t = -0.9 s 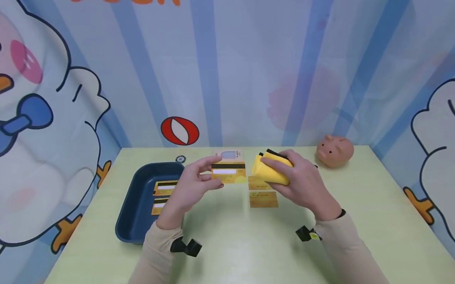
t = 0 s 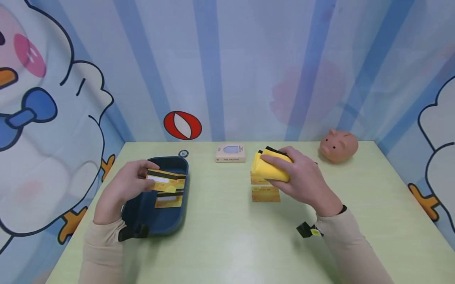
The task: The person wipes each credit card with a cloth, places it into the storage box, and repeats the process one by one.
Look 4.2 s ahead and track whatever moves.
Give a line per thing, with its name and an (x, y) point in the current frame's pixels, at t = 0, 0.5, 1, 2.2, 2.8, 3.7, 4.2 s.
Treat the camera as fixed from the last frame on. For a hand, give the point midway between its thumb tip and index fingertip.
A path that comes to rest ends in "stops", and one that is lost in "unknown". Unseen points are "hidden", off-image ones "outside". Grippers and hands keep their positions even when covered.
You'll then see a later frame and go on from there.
yellow cloth with black trim: (271, 165) (273, 164) (272, 164) (280, 157) (285, 155) stops
gold credit card: (164, 181) (169, 196) (169, 198) hidden (170, 199) stops
left hand: (163, 172) (169, 186) (167, 187) (209, 169) (256, 181) (257, 189) (256, 189)
right hand: (262, 168) (263, 167) (262, 168) (269, 159) (275, 156) stops

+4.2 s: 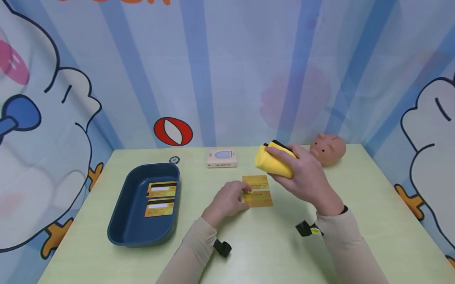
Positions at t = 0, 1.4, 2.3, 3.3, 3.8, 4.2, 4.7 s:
yellow cloth with black trim: (275, 160) (273, 162) (269, 164) (254, 175) (252, 175) (254, 173) (260, 170)
gold credit card: (258, 199) (256, 203) (250, 182) hidden hidden hidden (238, 169)
left hand: (248, 194) (246, 197) (242, 173) (246, 172) (246, 173) (245, 168) (243, 165)
right hand: (265, 161) (262, 163) (259, 166) (245, 177) (240, 178) (244, 176) (250, 172)

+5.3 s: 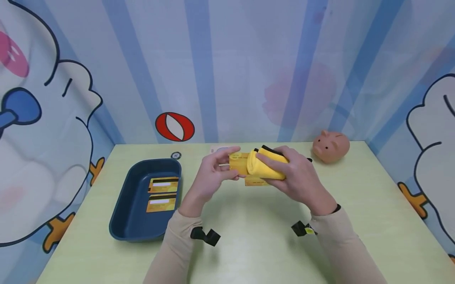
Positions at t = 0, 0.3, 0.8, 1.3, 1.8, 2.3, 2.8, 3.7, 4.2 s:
yellow cloth with black trim: (267, 163) (270, 162) (274, 161) (275, 160) (275, 160) (274, 160) (275, 160) (256, 172) (254, 173)
left hand: (239, 157) (236, 156) (235, 155) (234, 158) (236, 162) (238, 160) (242, 164) (249, 168) (249, 169)
right hand: (256, 167) (258, 166) (262, 164) (263, 162) (263, 162) (263, 163) (263, 163) (245, 175) (242, 175)

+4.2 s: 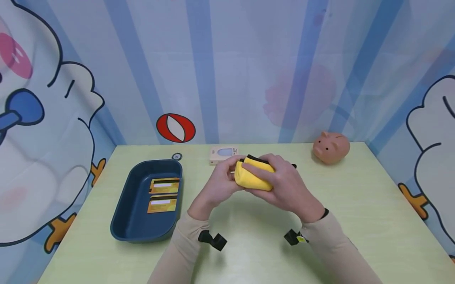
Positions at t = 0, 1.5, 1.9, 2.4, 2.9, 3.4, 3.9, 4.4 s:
yellow cloth with black trim: (255, 174) (268, 167) (271, 164) (279, 160) (279, 160) (277, 162) (272, 165) (271, 165)
gold credit card: hidden (242, 166) (241, 164) (238, 160) (220, 163) (169, 165) (156, 194) (161, 203)
left hand: (250, 170) (240, 160) (237, 159) (233, 157) (215, 157) (170, 157) (157, 184) (159, 193)
right hand: (243, 176) (256, 168) (259, 167) (267, 162) (267, 162) (265, 164) (260, 168) (260, 168)

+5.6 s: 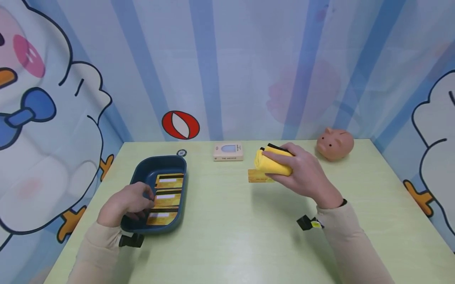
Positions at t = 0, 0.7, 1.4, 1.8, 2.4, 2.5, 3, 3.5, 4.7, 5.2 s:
yellow cloth with black trim: (274, 160) (280, 155) (283, 154) (283, 155) (281, 156) (280, 156) (280, 156) (281, 157) (276, 159) (263, 165)
left hand: (161, 197) (225, 180) (251, 172) (254, 171) (250, 174) (250, 175) (251, 177) (250, 176) (249, 162) (249, 162)
right hand: (263, 163) (269, 157) (272, 156) (272, 157) (270, 157) (269, 158) (269, 158) (270, 159) (265, 161) (255, 167)

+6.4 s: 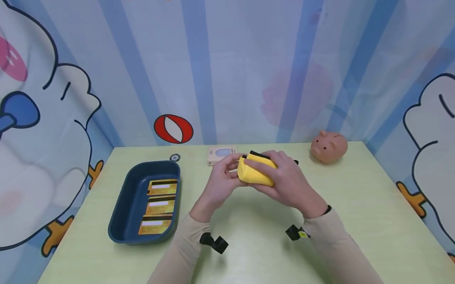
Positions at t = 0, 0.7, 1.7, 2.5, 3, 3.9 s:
yellow cloth with black trim: (257, 170) (262, 167) (270, 163) (278, 160) stops
left hand: (247, 164) (245, 161) (237, 158) (237, 159) (236, 160) (236, 165)
right hand: (246, 172) (252, 170) (259, 167) (266, 163) stops

